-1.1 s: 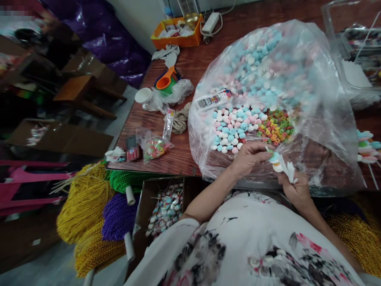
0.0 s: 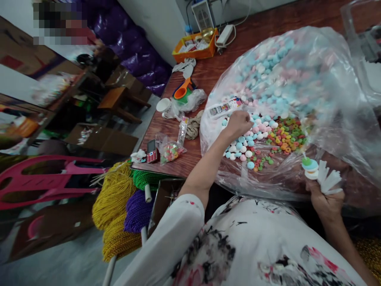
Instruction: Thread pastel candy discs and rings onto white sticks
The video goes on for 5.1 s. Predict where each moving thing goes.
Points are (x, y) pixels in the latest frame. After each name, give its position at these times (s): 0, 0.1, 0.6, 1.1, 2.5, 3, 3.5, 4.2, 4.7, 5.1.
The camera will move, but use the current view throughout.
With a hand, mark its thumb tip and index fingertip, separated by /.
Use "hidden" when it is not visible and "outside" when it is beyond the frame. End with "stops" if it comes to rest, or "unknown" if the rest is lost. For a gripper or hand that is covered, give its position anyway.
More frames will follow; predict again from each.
bunch of white sticks: (323, 182) (324, 182) (294, 174) (297, 178) (292, 174) outside outside (307, 175) (320, 177) (298, 179)
white candy skewer stick: (306, 171) (308, 170) (280, 165) (283, 168) (277, 167) outside hidden hidden hidden hidden
white candy skewer stick: hidden hidden hidden hidden hidden hidden hidden hidden (299, 164) (279, 168)
green candy ring: (302, 163) (304, 163) (274, 161) (277, 163) (273, 161) hidden hidden hidden hidden hidden
blue candy disc: hidden hidden (263, 149) (263, 150) (269, 155) outside hidden hidden hidden hidden
left hand: (248, 124)/(248, 124) (248, 126)/(250, 126) (267, 155)/(269, 145) (266, 154)/(263, 145) (268, 160)/(274, 151) (259, 158)/(262, 154) (249, 168)/(251, 167) (240, 143)/(240, 139) (245, 146)/(247, 136) (272, 163)/(271, 154)

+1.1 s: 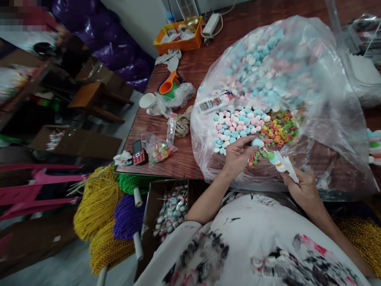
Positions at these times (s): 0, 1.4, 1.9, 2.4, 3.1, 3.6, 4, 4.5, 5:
bunch of white sticks: (291, 169) (287, 166) outside (367, 157) (300, 166) (312, 166) (292, 170) (289, 171) (287, 176)
white candy skewer stick: (277, 160) (272, 160) outside hidden hidden hidden hidden hidden hidden
white candy skewer stick: hidden hidden hidden hidden hidden (292, 156) (273, 161) (273, 163) (268, 165)
blue candy disc: (258, 144) (264, 148) outside hidden hidden hidden hidden hidden hidden
left hand: (261, 148)/(257, 138) (263, 153)/(269, 144) (254, 152)/(257, 147) (244, 163)/(246, 161) (233, 138)/(234, 134) (239, 141)/(241, 130) (267, 156)/(266, 147) (264, 157)/(258, 146) (257, 156)/(262, 153)
right hand: (283, 173)/(283, 180) (272, 171)/(275, 182) outside unknown

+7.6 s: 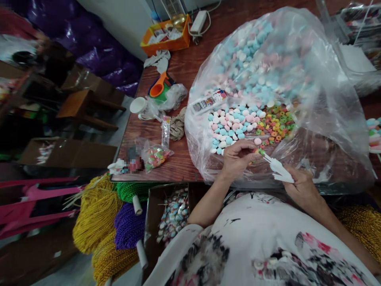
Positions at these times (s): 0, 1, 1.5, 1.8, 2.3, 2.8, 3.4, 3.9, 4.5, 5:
bunch of white sticks: (281, 171) (302, 177) (319, 153) (318, 154) (295, 165) (293, 164) (290, 166) (288, 167) (285, 170) (282, 166)
white candy skewer stick: (269, 160) (275, 163) (297, 145) (296, 147) (281, 154) (280, 154) (271, 159) (271, 161) (269, 161) (269, 158)
blue candy disc: (274, 166) (279, 167) (300, 150) (298, 151) (284, 156) (284, 156) (276, 163) (276, 164) (273, 164) (273, 162)
orange candy ring: (257, 152) (286, 148) (297, 147) (296, 148) (281, 154) (281, 154) (272, 160) (272, 161) (269, 162) (269, 160)
pink and white candy disc: hidden hidden hidden hidden hidden hidden (254, 140) (255, 143) (259, 142) (260, 147)
left hand: (262, 157)/(256, 151) (279, 164)/(278, 162) (237, 127)/(234, 129) (234, 121)/(232, 124) (231, 132)/(238, 127) (234, 128)/(236, 127) (256, 146)/(250, 131) (255, 149)/(252, 140) (255, 155)/(261, 151) (265, 153)/(265, 141)
right hand: (284, 176)/(277, 178) (278, 174)/(278, 182) (296, 155)/(295, 164) (294, 158)/(294, 166) (289, 168)/(285, 169) (289, 168)/(285, 169) (278, 170)/(279, 179) (279, 172)/(279, 179) (278, 175)/(278, 182) (278, 171)/(275, 175)

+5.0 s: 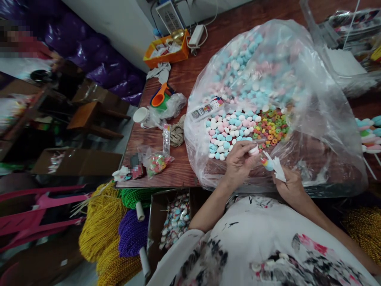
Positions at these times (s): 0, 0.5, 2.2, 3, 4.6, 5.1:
bunch of white sticks: (279, 169) (295, 168) hidden (288, 170) (317, 158) (317, 159)
white candy skewer stick: (266, 161) (276, 163) hidden (273, 161) (296, 152) (295, 152)
blue candy disc: (270, 165) (279, 165) hidden (279, 166) (299, 157) (298, 158)
pink and white candy disc: (254, 151) (270, 158) hidden (272, 160) (295, 150) (295, 151)
orange candy ring: hidden hidden (260, 152) (262, 153) (292, 146) (292, 146)
left hand: (259, 157)/(258, 145) (270, 167)/(278, 157) (262, 156)/(260, 153) (256, 159)/(265, 152) (237, 137)/(240, 139) (239, 146)/(240, 148)

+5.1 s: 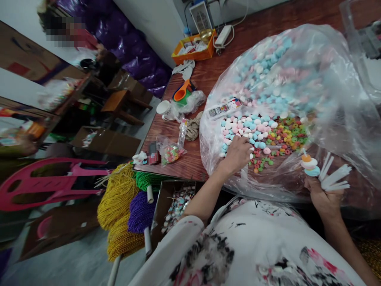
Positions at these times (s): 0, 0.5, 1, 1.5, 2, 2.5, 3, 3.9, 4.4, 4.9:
bunch of white sticks: (333, 176) (333, 181) (307, 168) (311, 181) (298, 184) (294, 183) (289, 186) (293, 175) outside (370, 170)
white candy skewer stick: (310, 164) (309, 166) (279, 160) (289, 171) (280, 173) (279, 174) (276, 172) (277, 169) outside hidden
blue candy disc: (312, 171) (311, 173) (282, 166) (296, 177) (287, 179) (285, 179) (281, 179) (283, 175) hidden hidden
pink and white candy disc: (309, 163) (308, 165) (278, 157) (288, 170) (279, 172) (279, 173) (275, 172) (277, 169) hidden hidden
orange candy ring: (307, 158) (305, 160) (276, 152) (283, 166) (274, 168) (274, 169) (270, 166) (273, 165) hidden hidden
blue and white candy disc: hidden (255, 149) (268, 162) (261, 156) (260, 155) (260, 158) (264, 158) (271, 160) hidden hidden
left hand: (250, 150)/(251, 151) (257, 148)/(254, 149) (275, 171)/(271, 158) (264, 159)/(260, 150) (263, 163)/(258, 152) (264, 165)/(259, 156) (261, 167)/(269, 161) (267, 160)/(273, 154) (260, 158)/(263, 152) (249, 158)/(252, 158)
right hand: (306, 175)/(308, 184) (305, 177)/(307, 184) (277, 168)/(281, 182) (296, 184)/(302, 195) (291, 189)/(290, 195) (291, 189)/(285, 189) (290, 192)/(280, 191) (279, 179)/(284, 192) outside unknown

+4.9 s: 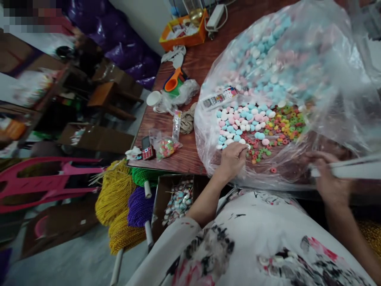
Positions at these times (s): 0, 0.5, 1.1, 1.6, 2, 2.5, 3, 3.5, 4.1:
bunch of white sticks: (365, 156) (309, 160) (308, 160) (300, 169) (290, 171) (306, 172) (332, 154) (308, 164) (287, 165)
white candy skewer stick: hidden (296, 152) (283, 152) (278, 156) (273, 162) (278, 160) (307, 143) (287, 151) (275, 153)
blue candy disc: hidden hidden (264, 140) (262, 142) (263, 145) (272, 147) (310, 149) (293, 156) (279, 156)
orange candy ring: hidden hidden hidden hidden hidden hidden hidden (269, 133) (267, 146)
left hand: (246, 148)/(249, 149) (263, 140)/(264, 137) (270, 148)/(267, 137) (265, 149)/(260, 136) (262, 150)/(264, 143) (272, 156)/(278, 150) (277, 140)/(283, 136) (272, 133)/(269, 132) (268, 146)/(262, 134)

